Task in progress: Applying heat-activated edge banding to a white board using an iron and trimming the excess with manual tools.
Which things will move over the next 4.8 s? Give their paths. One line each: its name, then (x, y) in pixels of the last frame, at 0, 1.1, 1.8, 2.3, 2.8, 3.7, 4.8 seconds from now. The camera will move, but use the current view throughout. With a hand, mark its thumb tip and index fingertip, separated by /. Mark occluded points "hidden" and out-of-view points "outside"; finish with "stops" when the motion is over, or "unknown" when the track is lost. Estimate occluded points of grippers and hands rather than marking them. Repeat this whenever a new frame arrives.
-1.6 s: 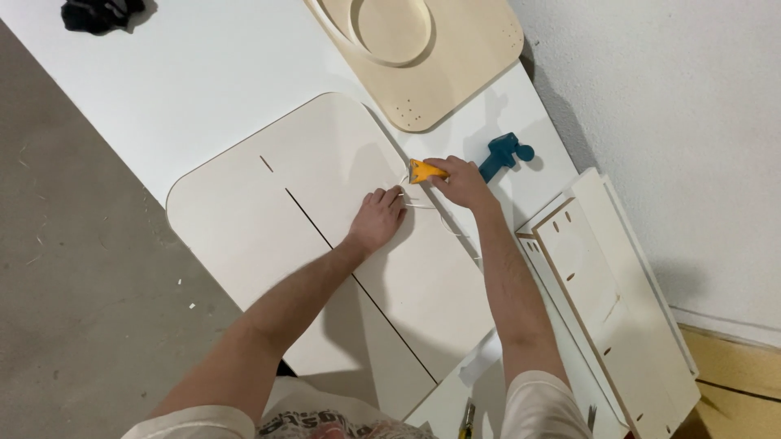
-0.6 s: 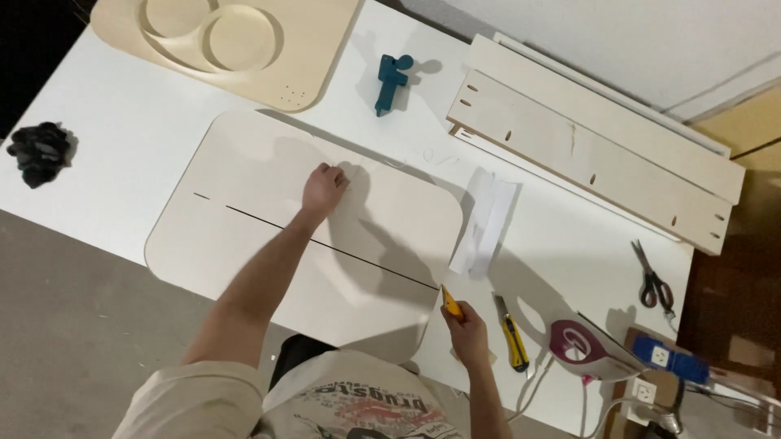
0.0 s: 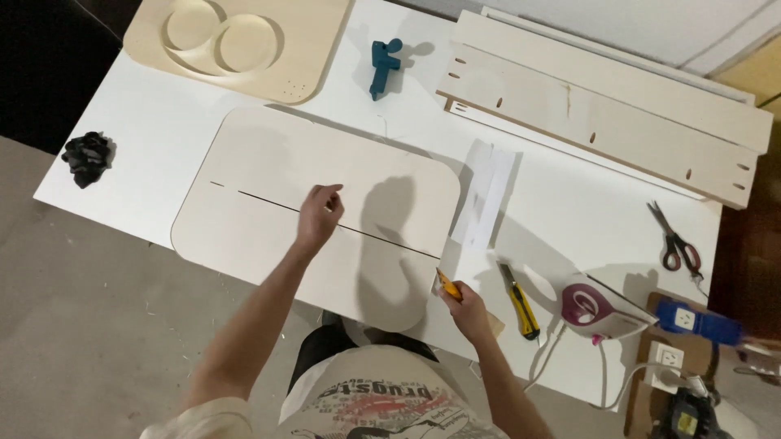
white rounded board with slot: (317, 217) (317, 217) (318, 210) (319, 211) (319, 212) (299, 198) (284, 185)
left hand: (336, 201)/(341, 187) (153, 265)/(156, 261) (172, 238)/(178, 244) (173, 241)/(177, 249) (169, 242)/(172, 249) (418, 236)/(390, 218) (374, 218)/(344, 209)
right hand: (442, 291)/(446, 296) (434, 300)/(441, 301) (424, 281)/(434, 284) (429, 271)/(437, 272) (436, 268)/(439, 269) (381, 246)/(397, 238) (424, 251)/(434, 237)

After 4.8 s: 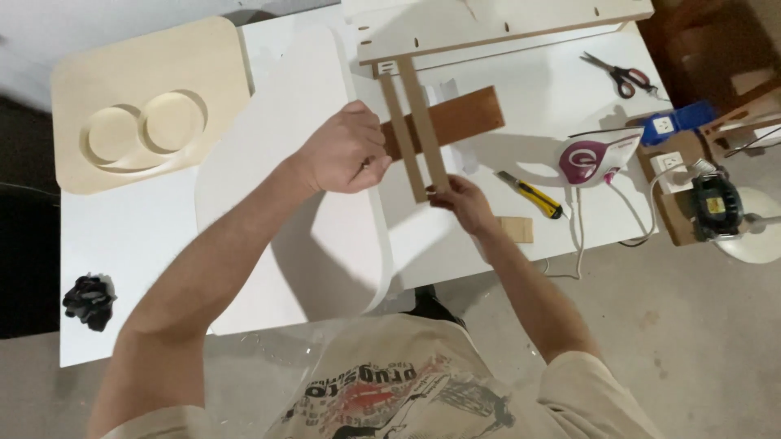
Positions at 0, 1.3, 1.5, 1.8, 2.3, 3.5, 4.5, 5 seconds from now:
white rounded board with slot: (297, 189) (322, 235) (320, 232) (320, 234) (320, 232) (314, 239) stops
yellow razor scraper: (479, 220) (479, 220) (479, 220) (479, 220) (479, 220) (334, 163) (276, 143) (268, 145)
bunch of wood strips and brown plank: (425, 127) (453, 10) stops
left hand: (391, 158)/(360, 172) (461, 211)/(444, 217) (461, 210)/(443, 215) (462, 214)/(450, 212) (329, 251)/(324, 240) (289, 215)/(275, 203) (281, 200)/(263, 190) (281, 199)/(263, 190)
right hand: (436, 191)/(436, 177) (465, 246)/(468, 246) (452, 274)/(445, 272) (451, 276)/(448, 275) (451, 276)/(447, 278) (333, 170)/(333, 154) (281, 146)/(271, 139) (274, 149)/(262, 144)

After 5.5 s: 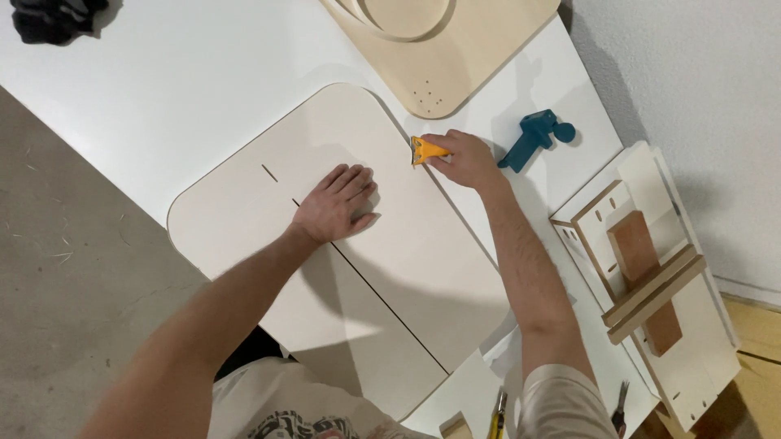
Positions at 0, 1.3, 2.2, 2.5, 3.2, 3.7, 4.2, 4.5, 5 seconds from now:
yellow razor scraper: (428, 150) (413, 120) (402, 103) (402, 103) (398, 95) (388, 87) (383, 81) stops
left hand: (377, 214)/(375, 184) (378, 215)/(374, 185) (377, 215)/(374, 185) (377, 214)/(374, 184) (377, 214)/(373, 184) (378, 213)/(375, 183) (379, 213)/(375, 183) (378, 213)/(375, 182) (357, 136)/(341, 118)
right hand: (428, 160)/(423, 138) (412, 130)/(404, 109) (403, 113)/(391, 92) (403, 113)/(392, 92) (399, 104)/(389, 85) (388, 96)/(377, 78) (383, 86)/(372, 71) (382, 83)/(370, 69) (379, 79)/(367, 68)

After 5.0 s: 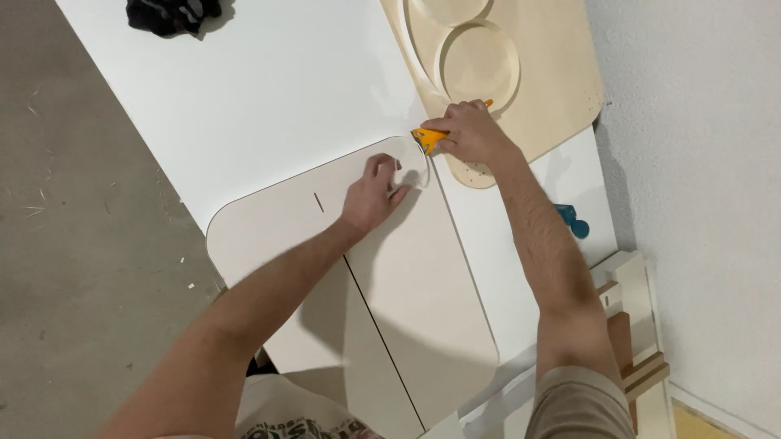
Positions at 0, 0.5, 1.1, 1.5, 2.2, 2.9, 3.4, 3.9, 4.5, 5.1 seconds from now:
yellow razor scraper: (431, 138) (429, 136) (425, 138) (418, 136) (409, 130) (396, 137) (431, 125) (414, 425) outside (445, 424)
left hand: (405, 189)/(395, 169) (419, 210)/(425, 201) (417, 216)/(420, 208) (417, 222)/(420, 214) (418, 229)/(420, 222) (419, 233)/(421, 226) (418, 235)/(420, 227) (407, 265)/(431, 240) (356, 414)/(374, 380) (358, 428)/(378, 385)
right hand: (436, 143)/(426, 129) (435, 139)/(422, 124) (431, 142)/(417, 128) (425, 139)/(411, 126) (417, 132)/(402, 121) (405, 139)/(389, 128) (443, 131)/(429, 116) (415, 434)/(418, 423) outside (444, 433)/(448, 412)

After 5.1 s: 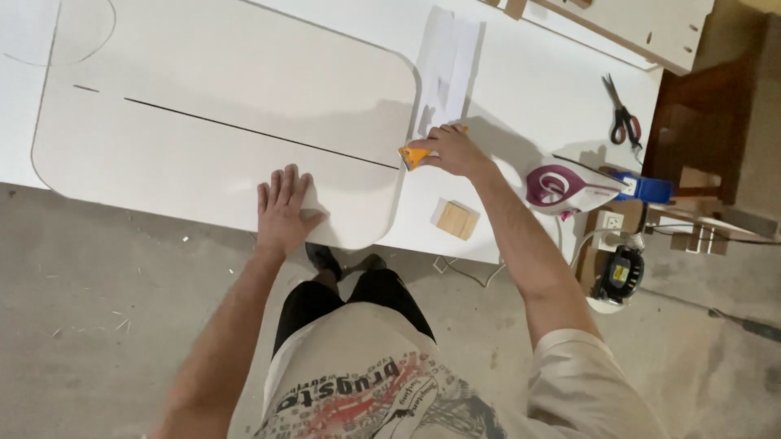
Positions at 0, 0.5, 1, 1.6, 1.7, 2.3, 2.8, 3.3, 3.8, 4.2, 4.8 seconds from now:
yellow razor scraper: (415, 156) (409, 156) (409, 160) (405, 164) (405, 164) (404, 175) (406, 186) (402, 192) (402, 202) (397, 210) (392, 222)
right hand: (418, 162)/(410, 146) (412, 164)/(402, 147) (412, 168)/(402, 152) (409, 171)/(398, 154) (409, 171)/(397, 154) (407, 182)/(396, 166) (409, 193)/(398, 178) (405, 200)/(396, 182) (403, 211)/(393, 193) (399, 219)/(390, 201) (396, 232)/(388, 214)

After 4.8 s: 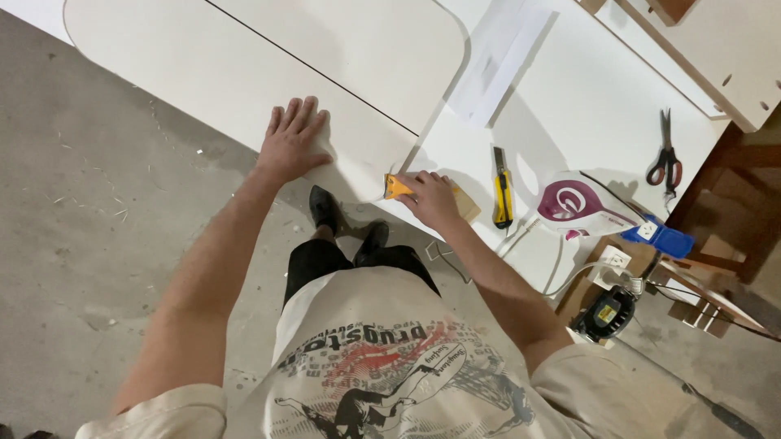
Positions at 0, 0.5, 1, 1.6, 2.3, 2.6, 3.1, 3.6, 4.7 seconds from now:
yellow razor scraper: (398, 187) (395, 198) (385, 202) (374, 208) (358, 214) (349, 214) (342, 207) (324, 203) (300, 195)
left hand: (333, 158)/(326, 113) (332, 158)/(325, 113) (330, 160)/(325, 115) (283, 144)/(292, 101) (278, 143)/(286, 98) (278, 143)/(285, 98) (276, 145)/(285, 102) (223, 108)/(234, 59) (223, 107)/(233, 60)
right hand: (398, 197)/(396, 177) (392, 207)/(394, 188) (382, 212)/(387, 193) (369, 213)/(383, 196) (349, 217)/(367, 202) (344, 217)/(358, 201) (331, 209)/(352, 200) (313, 207)/(337, 201) (287, 198)/(311, 193)

